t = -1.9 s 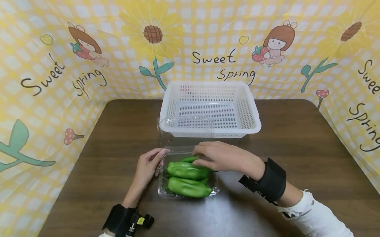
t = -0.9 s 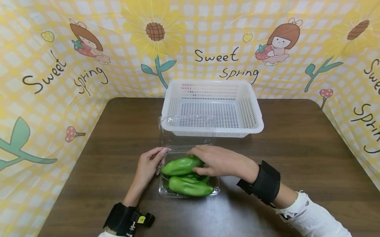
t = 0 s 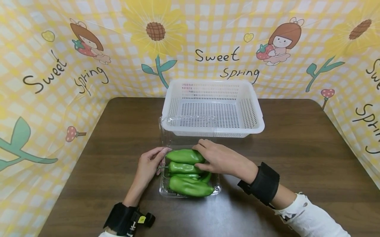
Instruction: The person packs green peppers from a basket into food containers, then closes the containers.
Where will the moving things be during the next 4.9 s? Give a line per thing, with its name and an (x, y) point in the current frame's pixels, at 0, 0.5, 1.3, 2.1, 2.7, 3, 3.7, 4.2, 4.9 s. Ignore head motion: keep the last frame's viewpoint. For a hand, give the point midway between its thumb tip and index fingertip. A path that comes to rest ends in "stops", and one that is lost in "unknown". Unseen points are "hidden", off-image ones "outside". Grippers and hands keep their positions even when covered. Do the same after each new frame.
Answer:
right hand: (188, 158) (189, 157) (188, 157) (182, 192) (186, 187) (187, 186) (205, 136) (205, 121) (208, 127)

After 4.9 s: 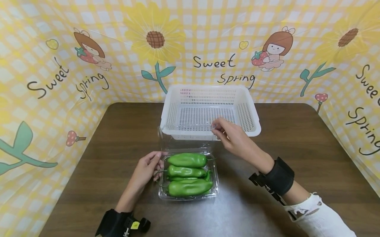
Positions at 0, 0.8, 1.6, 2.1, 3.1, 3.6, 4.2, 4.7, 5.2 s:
clear plastic clamshell container: (188, 173) (189, 173) (189, 174) (189, 176) (191, 177) (191, 176) (192, 175) (195, 173) (203, 173)
smooth tapered green pepper: (188, 160) (188, 160) (188, 160) (188, 160) (188, 160) (189, 161) (191, 160) (194, 159) (202, 159)
large wrinkled green pepper: (189, 188) (189, 188) (189, 188) (189, 188) (189, 188) (191, 187) (191, 185) (195, 184) (202, 184)
left hand: (159, 154) (150, 147) (151, 156) (153, 175) (159, 181) (161, 180) (161, 179) (164, 178) (172, 176)
right hand: (206, 130) (210, 149) (213, 172) (214, 182) (214, 184) (211, 192) (210, 193) (214, 192) (223, 192)

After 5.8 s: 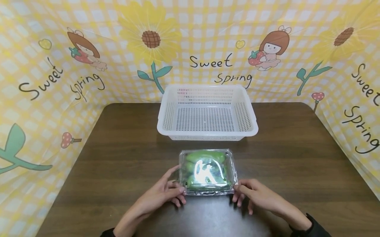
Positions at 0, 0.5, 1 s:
left hand: (177, 175) (179, 174) (162, 161)
right hand: (228, 190) (229, 189) (249, 165)

